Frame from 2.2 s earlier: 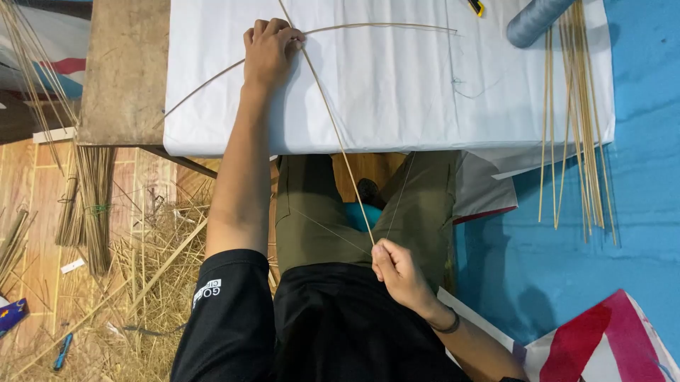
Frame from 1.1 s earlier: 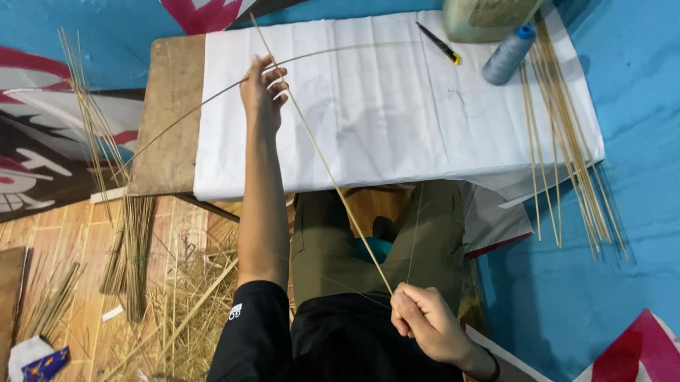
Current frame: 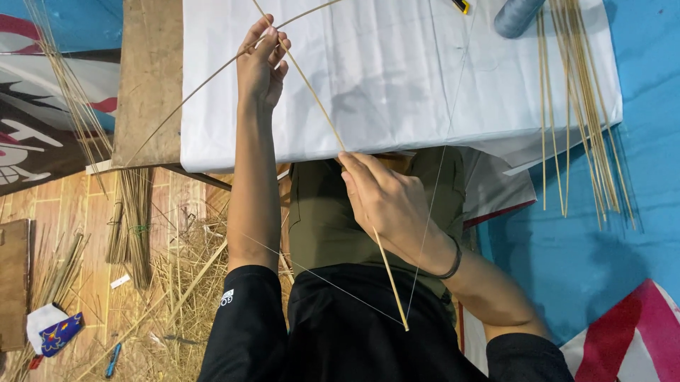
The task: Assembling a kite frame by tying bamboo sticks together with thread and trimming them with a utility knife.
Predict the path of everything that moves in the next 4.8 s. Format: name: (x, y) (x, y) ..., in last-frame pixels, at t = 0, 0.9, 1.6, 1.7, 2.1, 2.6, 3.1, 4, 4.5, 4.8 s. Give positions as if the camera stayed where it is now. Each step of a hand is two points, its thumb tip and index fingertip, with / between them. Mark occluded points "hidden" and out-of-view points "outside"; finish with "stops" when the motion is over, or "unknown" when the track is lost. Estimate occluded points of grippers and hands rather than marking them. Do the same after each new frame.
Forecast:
bamboo kite frame with thread: (309, 87) (290, 108) (291, 105) (292, 105) (285, 103) (289, 104) (291, 107) (263, 103) (265, 104) (271, 102)
left hand: (275, 26)/(273, 18) (263, 43)/(264, 38) (264, 45)/(266, 40) (263, 46)/(264, 39) (263, 50)/(261, 45) (263, 50)/(258, 47) (269, 52)/(271, 40) (236, 51)/(236, 45) (241, 48)/(240, 44) (247, 50)/(246, 45)
right hand: (346, 176)/(341, 154) (306, 172)/(303, 147) (313, 158)/(302, 136) (314, 157)/(306, 139) (301, 152)/(297, 133) (305, 152)/(299, 131) (306, 154)/(301, 132) (275, 146)/(267, 124) (277, 151)/(271, 127) (282, 143)/(275, 120)

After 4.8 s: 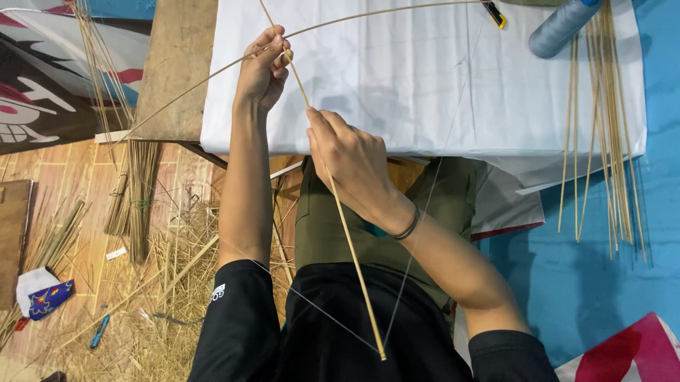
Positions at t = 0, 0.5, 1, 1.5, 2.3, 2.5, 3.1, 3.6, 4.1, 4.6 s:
bamboo kite frame with thread: (303, 91) (313, 92) (317, 92) (319, 82) (309, 85) (298, 87) (274, 85) (272, 88) (271, 88) (266, 87)
left hand: (283, 36)/(282, 32) (294, 38)/(292, 35) (298, 40)/(296, 36) (287, 38)/(281, 17) (273, 36)/(277, 33) (261, 38)/(266, 35) (238, 41)/(243, 40) (239, 41)/(245, 46) (240, 42)/(245, 46) (228, 37)/(238, 28)
right hand: (312, 133)/(309, 109) (321, 133)/(320, 109) (327, 133)/(326, 115) (322, 123)/(324, 96) (316, 137)/(317, 109) (309, 145)/(309, 115) (309, 191)/(306, 156) (307, 218)/(308, 177) (308, 218)/(307, 179) (308, 227)/(307, 185)

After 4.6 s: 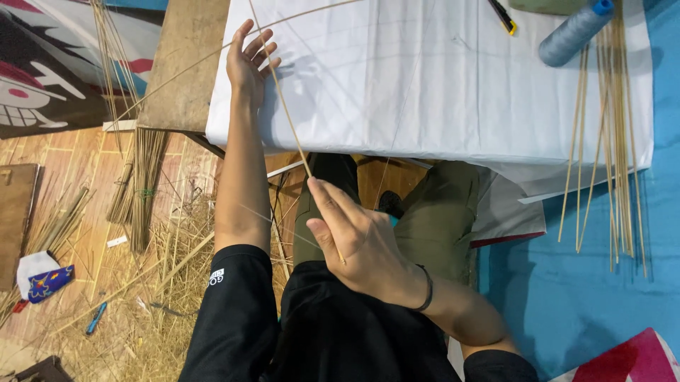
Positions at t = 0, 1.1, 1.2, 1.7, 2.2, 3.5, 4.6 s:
bamboo kite frame with thread: (276, 81) (280, 84) (280, 85) (283, 85) (301, 68) (307, 42) outside
left hand: (241, 31)/(252, 22) (237, 25)/(260, 15) (237, 25)/(260, 16) (241, 15)/(264, 9) (189, 175)/(189, 180) (278, 30)/(275, 22) outside
right hand: (311, 221)/(312, 179) (318, 233)/(319, 190) (318, 233)/(319, 190) (321, 231)/(312, 220) (323, 216)/(315, 201) (462, 128)/(462, 124) (371, 165)/(379, 171)

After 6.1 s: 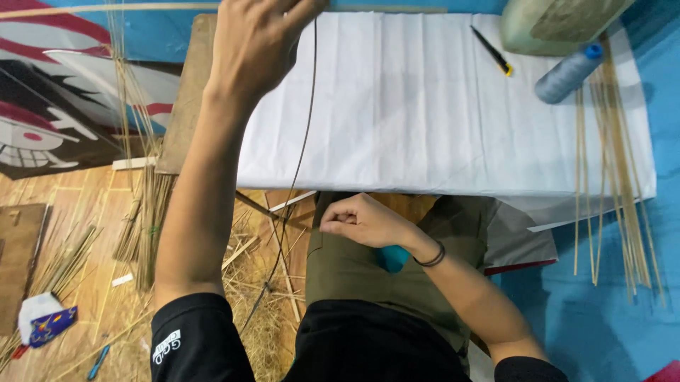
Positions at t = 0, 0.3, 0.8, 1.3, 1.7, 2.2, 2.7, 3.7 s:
bamboo kite frame with thread: hidden (261, 43) (255, 98) (285, 147) (303, 170) (311, 184) (307, 177) (357, 191)
right hand: (323, 227)/(320, 233) (351, 229)/(352, 235) (414, 161)/(408, 163) (393, 158)/(398, 151) (394, 183)/(404, 187) (410, 201)/(423, 200) (432, 217)/(431, 213) (437, 178)/(439, 182)

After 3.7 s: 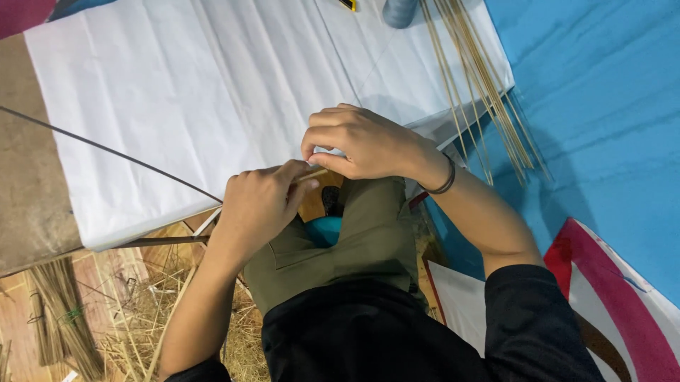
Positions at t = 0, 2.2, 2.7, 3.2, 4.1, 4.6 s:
bamboo kite frame with thread: (234, 206) (140, 253) (144, 248) (169, 259) (177, 269) (176, 274)
left hand: (304, 185)/(300, 174) (245, 202)/(218, 231) (234, 216)/(237, 204) (269, 217)/(259, 198) (273, 245)/(277, 246) (269, 272)/(273, 278)
right hand: (310, 158)/(314, 161) (335, 56)/(310, 4) (276, 206)/(272, 210) (306, 175)/(301, 180) (287, 217)/(276, 212) (280, 261)/(269, 258)

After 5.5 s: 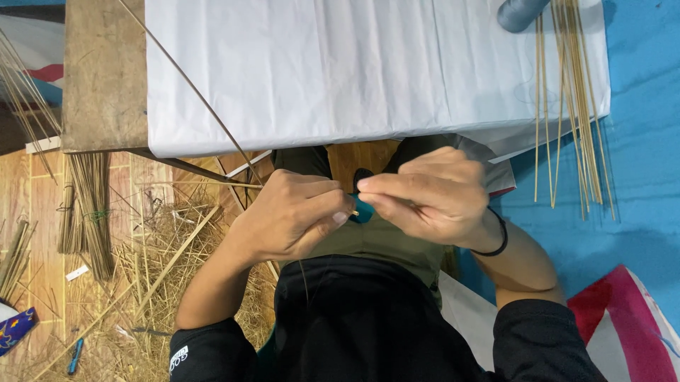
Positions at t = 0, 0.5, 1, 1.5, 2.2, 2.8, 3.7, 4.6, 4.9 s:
bamboo kite frame with thread: (258, 187) (258, 187) (261, 187) (255, 187) (253, 184) (252, 157) (276, 69) (286, 55) (285, 57)
black and yellow utility knife: hidden hidden hidden hidden hidden hidden outside (401, 35) (404, 42)
left hand: (347, 213)/(337, 222) (331, 240)/(333, 247) (333, 239)/(335, 247) (330, 230)/(329, 234) (316, 245)/(327, 242) (361, 151)/(354, 147) (350, 43)/(359, 33) (370, 33)/(364, 37) (368, 38)/(365, 39)
right hand: (365, 189)/(355, 184) (361, 242)/(350, 236) (353, 229)/(340, 224) (372, 236)/(360, 236) (360, 260)/(358, 260) (405, 125)/(408, 127) outside (392, 29)/(378, 32) (396, 43)/(385, 45)

